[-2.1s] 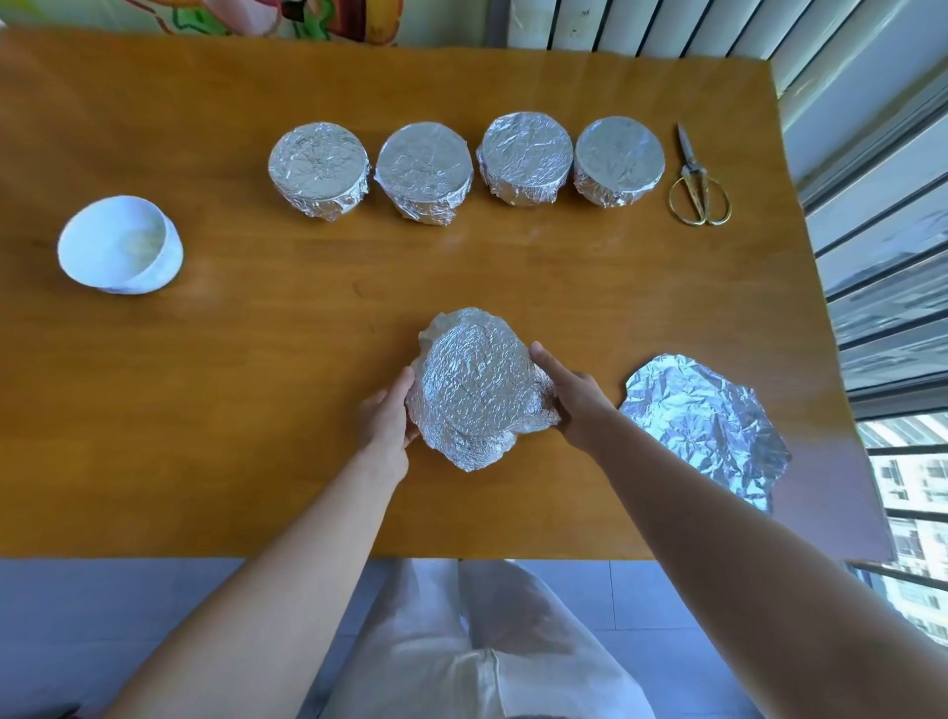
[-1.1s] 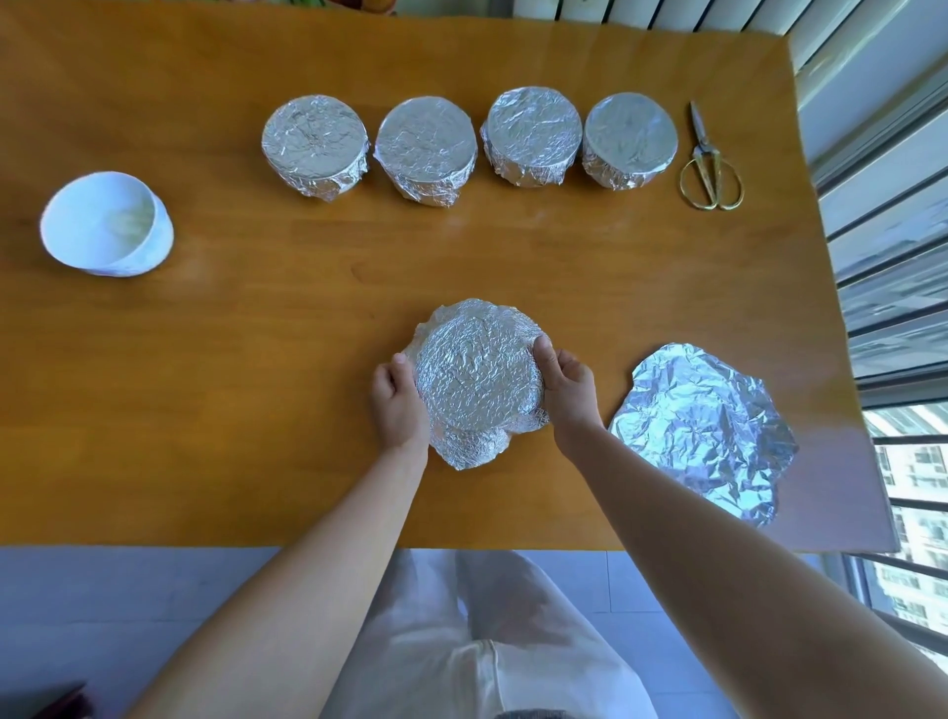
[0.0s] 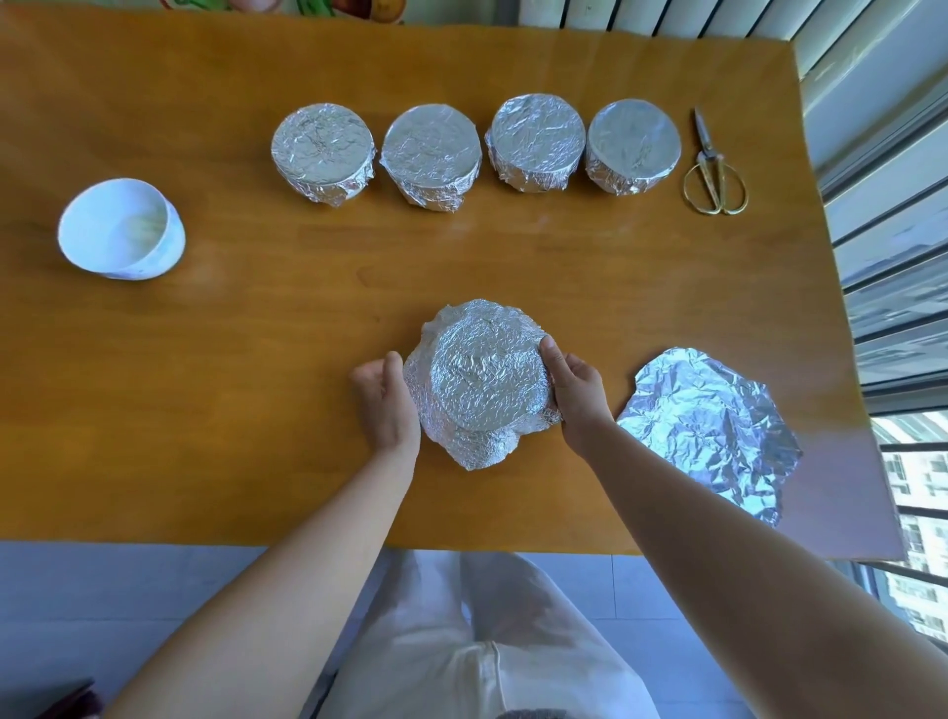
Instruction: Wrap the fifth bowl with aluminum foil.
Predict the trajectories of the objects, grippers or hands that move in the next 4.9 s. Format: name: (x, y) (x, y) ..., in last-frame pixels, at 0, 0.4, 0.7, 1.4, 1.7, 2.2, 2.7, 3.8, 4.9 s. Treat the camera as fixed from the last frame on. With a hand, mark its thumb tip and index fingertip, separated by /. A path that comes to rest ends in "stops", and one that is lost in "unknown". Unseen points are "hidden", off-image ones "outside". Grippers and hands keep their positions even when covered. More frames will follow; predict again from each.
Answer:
left hand: (392, 347)/(398, 365) (547, 420)/(517, 328) (538, 417)/(508, 328) (530, 398)/(507, 325) (529, 404)/(500, 325) (530, 419)/(493, 328) (532, 425)/(480, 326) (515, 445)/(451, 342) (398, 397)/(418, 425)
right hand: (534, 335)/(531, 362) (537, 344)/(556, 379) (535, 345)/(545, 369) (526, 341)/(506, 337) (533, 349)/(519, 365) (536, 334)/(537, 311) (510, 332)/(482, 333) (480, 349)/(476, 305) (455, 385)/(457, 334)

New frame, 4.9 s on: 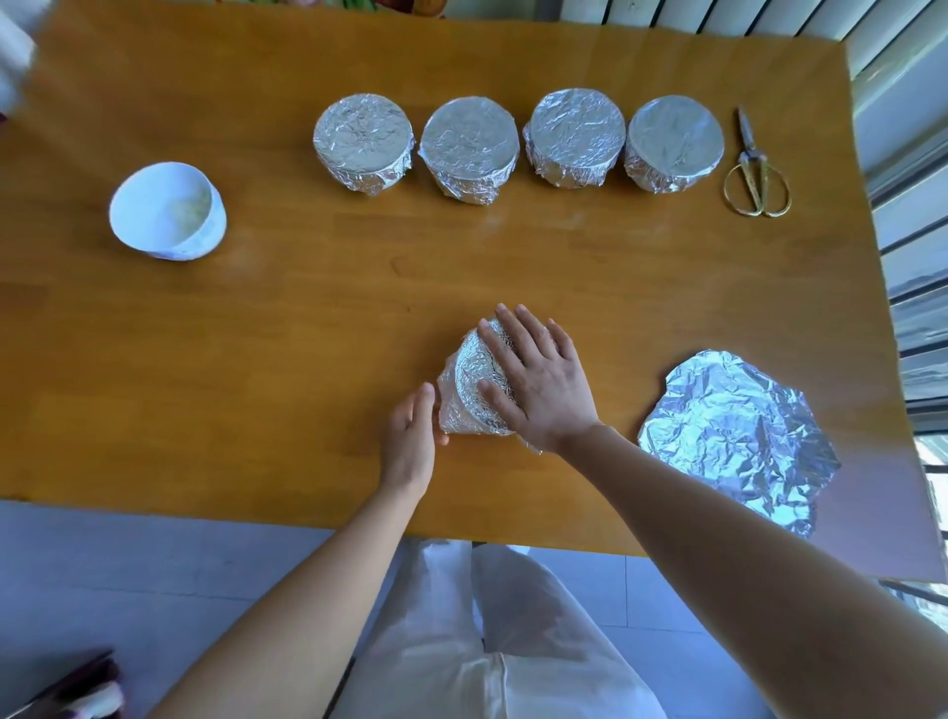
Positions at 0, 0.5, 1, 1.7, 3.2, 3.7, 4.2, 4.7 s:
left hand: (427, 385)/(445, 414) (417, 387)/(414, 382) (450, 352)/(471, 338) (477, 335)/(465, 298) (554, 407)/(557, 331) (540, 431)/(565, 354) (569, 413)/(530, 332) (545, 431)/(536, 352)
right hand: (484, 376)/(488, 325) (485, 373)/(490, 324) (488, 369)/(489, 323) (495, 359)/(501, 298) (561, 391)/(568, 383) (554, 413)/(558, 398) (557, 398)/(550, 377) (555, 404)/(557, 385)

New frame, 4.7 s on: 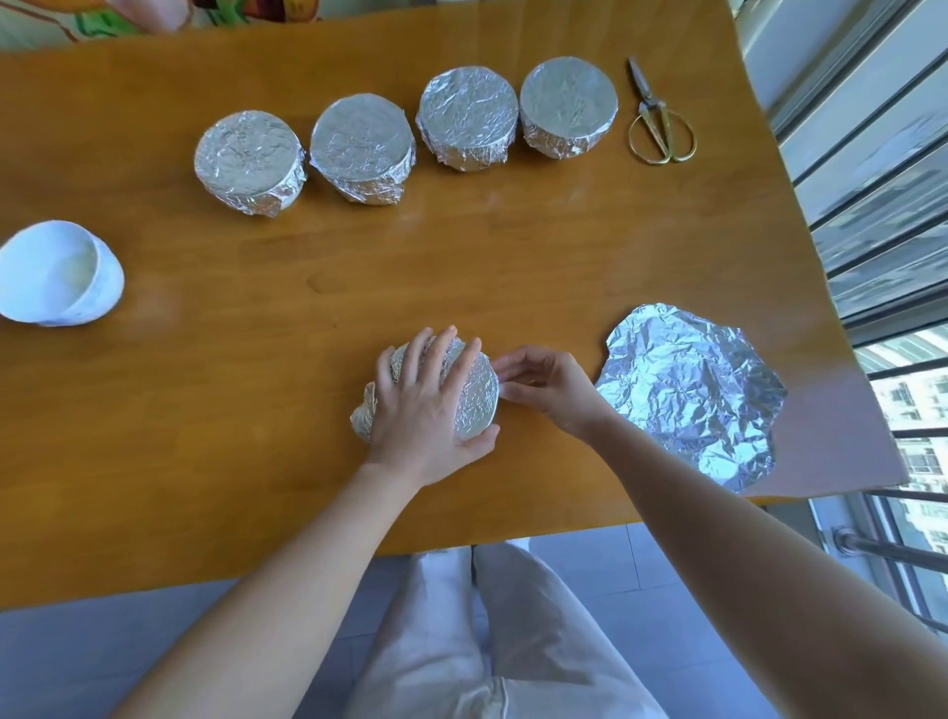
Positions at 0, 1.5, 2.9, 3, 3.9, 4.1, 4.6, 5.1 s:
foil-covered bowl: (437, 393) (432, 404) (420, 394) (419, 393) (417, 394) (416, 394) (417, 393) (415, 405)
left hand: (491, 421)/(468, 343) (498, 415)/(455, 351) (478, 418)/(438, 340) (482, 404)/(433, 346) (463, 442)/(448, 358) (463, 441)/(448, 359) (463, 439)/(450, 360) (450, 468)/(460, 362)
right hand: (498, 392)/(495, 372) (492, 381)/(482, 373) (490, 397)/(488, 378) (485, 387)/(475, 368) (475, 400)/(471, 391) (477, 401)/(471, 394) (474, 411)/(472, 397) (480, 431)/(483, 427)

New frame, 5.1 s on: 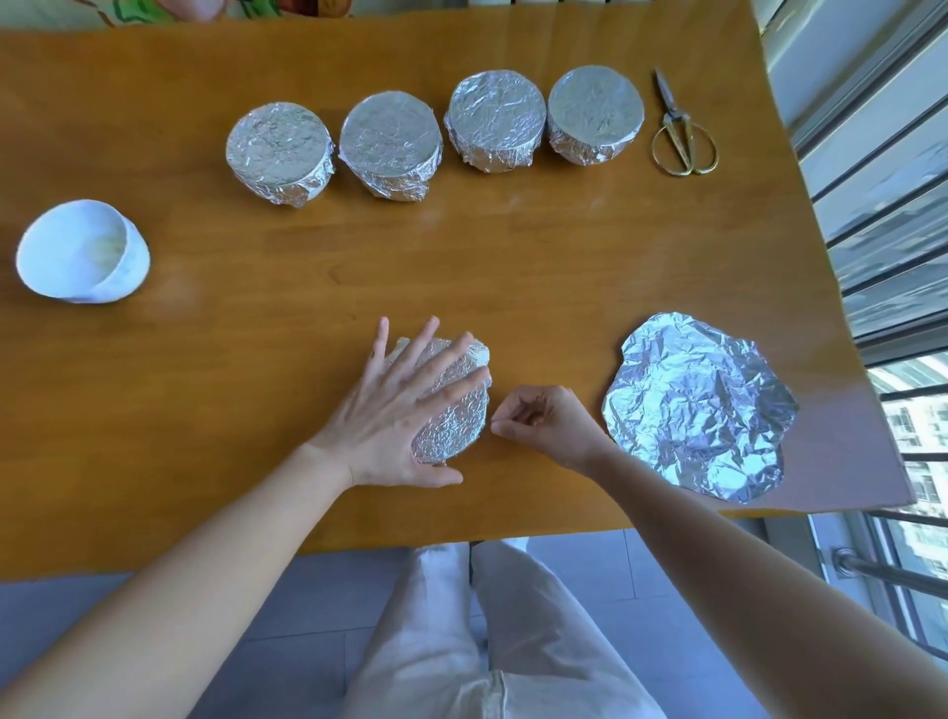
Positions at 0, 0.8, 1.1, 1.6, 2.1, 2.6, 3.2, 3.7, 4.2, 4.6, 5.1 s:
foil-covered bowl: (432, 399) (434, 399) (436, 400) (435, 400) (435, 401) (414, 415) (411, 411) stops
left hand: (464, 463)/(479, 359) (490, 424)/(473, 358) (489, 430)/(478, 364) (488, 432)/(479, 365) (497, 431)/(483, 366) (470, 469)/(491, 378) (473, 425)/(448, 358) (472, 422)/(449, 361) (472, 421)/(452, 362) (449, 468)/(474, 374) (469, 412)/(424, 349)
right hand: (494, 428)/(497, 425) (493, 408)/(492, 401) (495, 408)/(495, 397) (503, 418)/(491, 412) (497, 408)/(493, 413) (467, 453)/(470, 450) (476, 406)/(469, 397) (483, 419)/(471, 411) (475, 425)/(472, 418) (470, 460)/(466, 461) (469, 412)/(466, 406)

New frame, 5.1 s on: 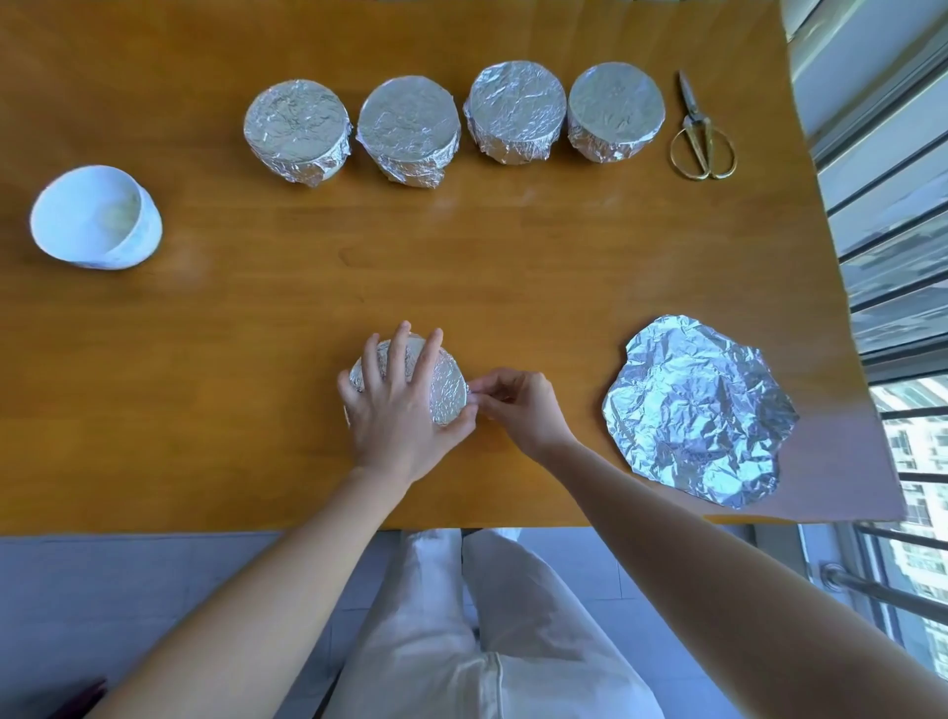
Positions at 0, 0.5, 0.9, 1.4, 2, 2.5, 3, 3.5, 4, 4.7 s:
foil-covered bowl: (409, 390) (412, 389) (414, 387) (414, 387) (432, 380) (431, 382) (433, 383) (432, 380) (432, 383) (430, 390)
left hand: (471, 400)/(430, 335) (469, 405)/(438, 335) (469, 407)/(445, 337) (469, 408)/(446, 339) (493, 399)/(445, 314) (490, 401)/(441, 327) (489, 402)/(445, 328) (487, 403)/(443, 328) (502, 403)/(446, 319) (375, 389)/(386, 388)
right hand: (471, 401)/(469, 394) (469, 401)/(471, 385) (472, 401)/(476, 395) (483, 393)/(484, 394) (503, 372)/(488, 342) (484, 370)/(483, 367) (487, 369)/(483, 365) (494, 371)/(475, 362) (480, 364)/(471, 382) (482, 381)/(469, 386)

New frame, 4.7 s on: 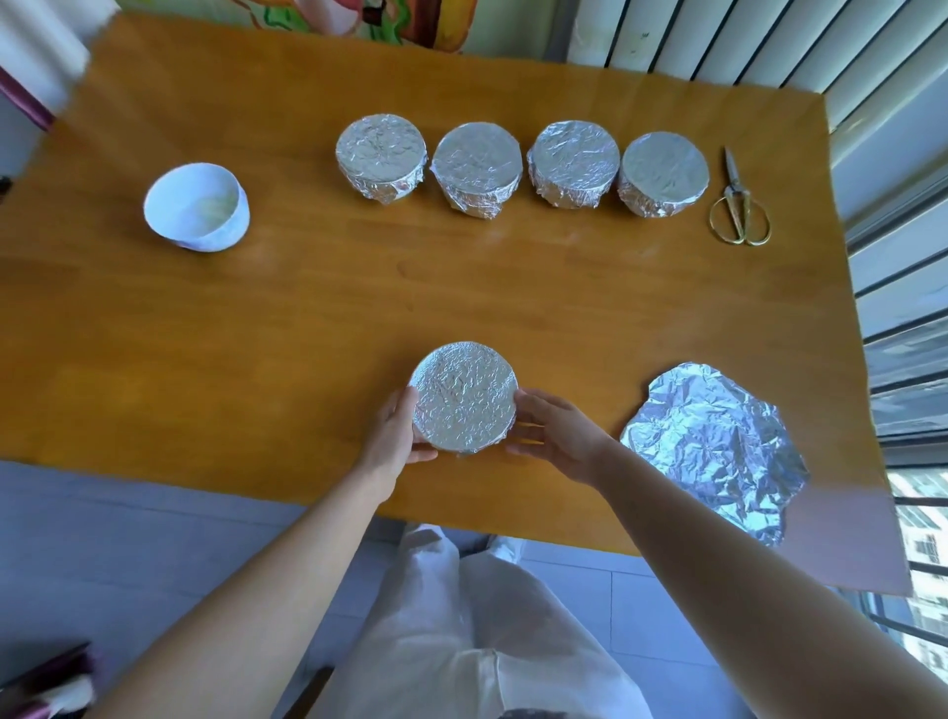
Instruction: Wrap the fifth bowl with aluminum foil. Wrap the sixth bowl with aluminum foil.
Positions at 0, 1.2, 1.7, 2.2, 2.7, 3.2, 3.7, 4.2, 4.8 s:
foil-covered bowl: (464, 396) (346, 299) (341, 295) (345, 298) (312, 231) (276, 165) stops
white bowl with food: (195, 206) (195, 206) (195, 206) (195, 206) (198, 206) (171, 207) (162, 244) (301, 307) (472, 348)
left hand: (414, 387)/(424, 388) (271, 300)/(275, 288) (291, 296)/(298, 298) (275, 282)/(293, 285) (192, 232)/(185, 233) (148, 245)/(149, 227) (138, 281)/(143, 259) (277, 331)/(286, 307) (434, 355)/(432, 342)
right hand: (512, 395)/(499, 398) (383, 292)/(416, 275) (380, 292)/(400, 279) (368, 324)/(360, 325) (321, 267)/(318, 261) (275, 204)/(268, 195) (251, 244)/(250, 253) (359, 309)/(348, 313) (523, 354)/(519, 353)

